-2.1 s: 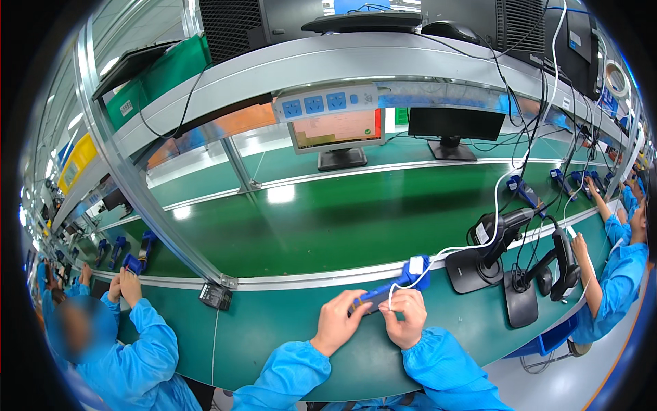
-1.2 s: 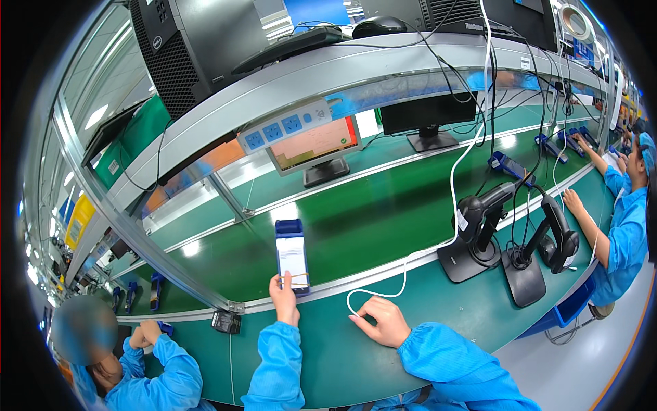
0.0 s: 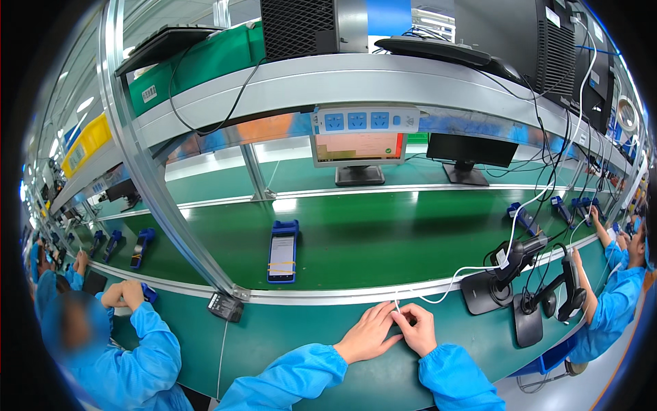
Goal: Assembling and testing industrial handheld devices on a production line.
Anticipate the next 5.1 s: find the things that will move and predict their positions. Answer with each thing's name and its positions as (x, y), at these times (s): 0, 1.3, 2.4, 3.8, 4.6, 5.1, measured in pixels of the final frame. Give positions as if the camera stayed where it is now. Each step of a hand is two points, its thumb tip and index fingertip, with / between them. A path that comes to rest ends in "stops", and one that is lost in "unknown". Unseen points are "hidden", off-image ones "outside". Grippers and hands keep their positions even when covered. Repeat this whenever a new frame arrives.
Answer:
left hand: (398, 335)/(396, 311) (391, 335)/(390, 315) (378, 319)/(379, 300) (379, 324)/(382, 315) stops
right hand: (392, 314)/(395, 314) (387, 320)/(389, 318) (380, 315)/(381, 310) (380, 319)/(386, 311) (379, 319)/(383, 313) (382, 321)/(387, 318)

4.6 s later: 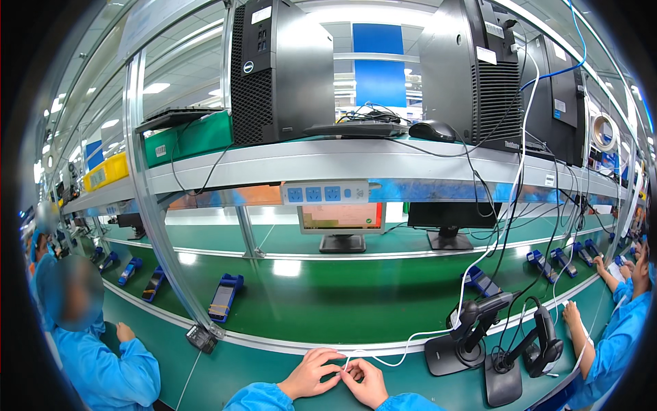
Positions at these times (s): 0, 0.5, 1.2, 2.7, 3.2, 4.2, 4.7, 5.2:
white USB cable: (388, 364) (393, 366) (376, 345) (390, 355) stops
left hand: (339, 378)/(342, 371) (340, 380)/(343, 372) (333, 370)/(334, 363) (371, 403)/(385, 402) (374, 405)/(383, 398) (405, 407)/(412, 398) (407, 407)/(410, 399) (405, 410)/(407, 401)

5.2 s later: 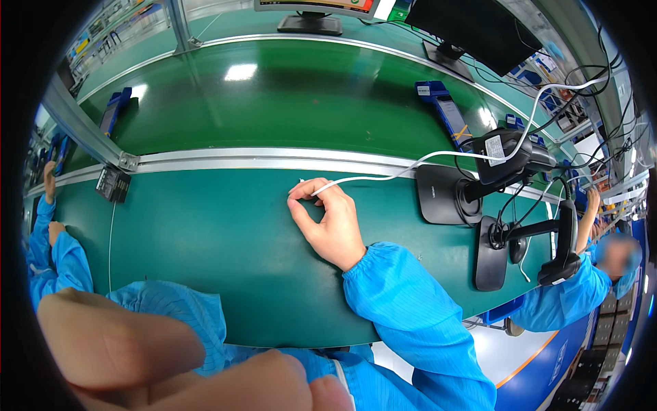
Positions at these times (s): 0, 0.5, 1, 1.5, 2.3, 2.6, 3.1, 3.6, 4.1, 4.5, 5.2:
white USB cable: (366, 179) (366, 177) (368, 178) (367, 177) (388, 177) (379, 180) (367, 178) (366, 180) (371, 176) (370, 180) (362, 181)
left hand: (430, 332)/(449, 326) (407, 331)/(418, 328) (392, 332)/(396, 328) (362, 344)/(358, 342) (324, 245)/(352, 176) (313, 218)/(340, 149) (314, 178)/(325, 110) (314, 183)/(331, 143) (358, 356)/(366, 343) (361, 365)/(366, 352) (365, 121)/(359, 118)
right hand: (294, 205)/(296, 199) (292, 203)/(295, 197) (293, 204)/(296, 197) (293, 202)/(296, 197) (293, 208)/(298, 187) (294, 212)/(297, 192) (287, 207)/(291, 194) (293, 206)/(296, 194) (296, 202)/(294, 194) (299, 197)/(294, 188) (280, 208)/(284, 204)

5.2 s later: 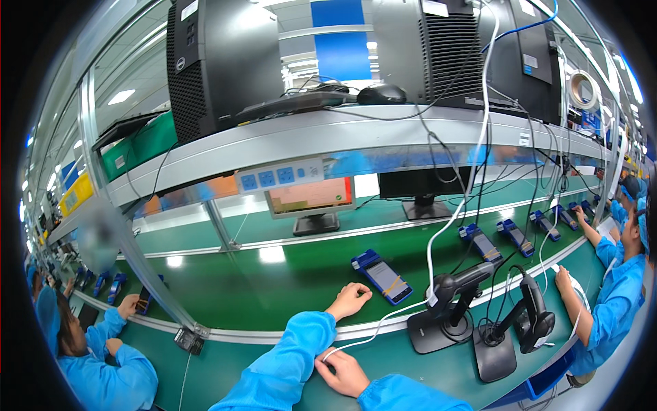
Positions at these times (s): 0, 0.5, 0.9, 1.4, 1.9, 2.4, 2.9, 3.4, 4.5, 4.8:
blue handheld terminal: (383, 277) (379, 276) (347, 289) (303, 333) (260, 359) (255, 353) (265, 358) (272, 358) (339, 350) (378, 330)
white USB cable: (370, 339) (376, 340) (372, 342) (370, 350) (380, 331) (362, 319) (362, 326) (364, 329) (355, 332) (368, 318)
left hand: (371, 294)/(368, 292) (383, 287)/(370, 289) (340, 287)/(340, 288) (311, 335)/(312, 327) (321, 367)/(322, 357) (323, 366)/(318, 354) (322, 369)/(317, 358) (322, 366)/(318, 354) (297, 358)/(301, 360) (289, 352)/(294, 354)
right hand: (317, 364)/(319, 362) (323, 360)/(325, 360) (318, 363)/(319, 359) (328, 372)/(312, 364) (335, 353)/(329, 348) (328, 357)/(319, 351) (324, 360)/(330, 356) (329, 358)/(330, 355) (315, 370)/(326, 354) (347, 345)/(358, 331)

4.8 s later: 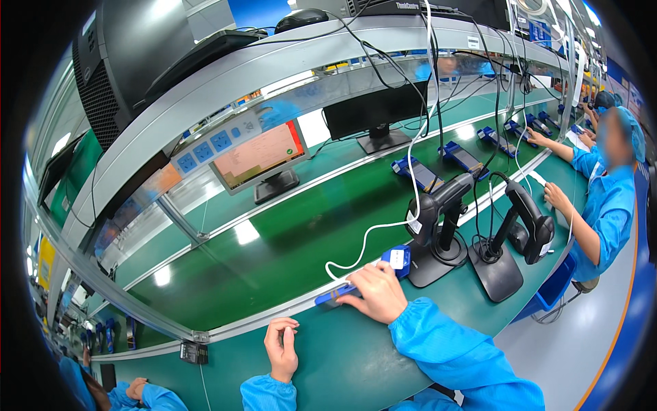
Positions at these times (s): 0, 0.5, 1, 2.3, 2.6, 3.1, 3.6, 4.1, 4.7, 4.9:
blue handheld terminal: (363, 279) (367, 275) (372, 269) (331, 317) (329, 315) (331, 312) stops
white USB cable: (354, 265) (365, 258) (373, 249) (359, 272) stops
left hand: (287, 327)/(293, 327) (290, 326)/(294, 327) (295, 326)/(296, 325) (308, 330)/(305, 326) (302, 326)/(298, 322) (313, 333)/(306, 322) (316, 333)/(309, 322) (308, 330)/(303, 323) (314, 330)/(310, 323) (313, 329)/(310, 322)
right hand: (342, 301)/(349, 282) (350, 290)/(358, 271) (358, 279)/(366, 262) (331, 327)/(332, 303) stops

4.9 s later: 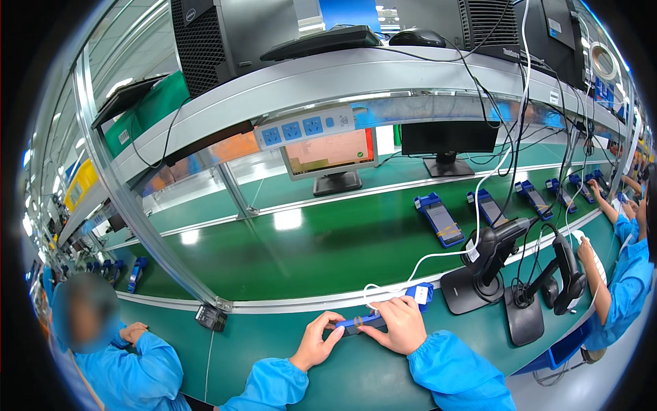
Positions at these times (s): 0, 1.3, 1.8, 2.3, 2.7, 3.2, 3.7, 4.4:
blue handheld terminal: (380, 315) (390, 317) (391, 315) (345, 272) (325, 255) (316, 256) stops
blue handheld terminal: (439, 220) (439, 220) (439, 220) (439, 220) (439, 220) (439, 220) (439, 220) (420, 236)
white USB cable: (407, 284) (412, 284) (413, 280) (397, 302) (390, 309) (386, 313) (385, 312) (386, 307)
left hand: (343, 329)/(342, 321) (376, 325)/(371, 312) (377, 323)/(373, 310) (333, 278)/(333, 279) (317, 256)/(314, 258) (355, 258)/(349, 244) (401, 246)/(392, 246) (376, 239)/(372, 236)

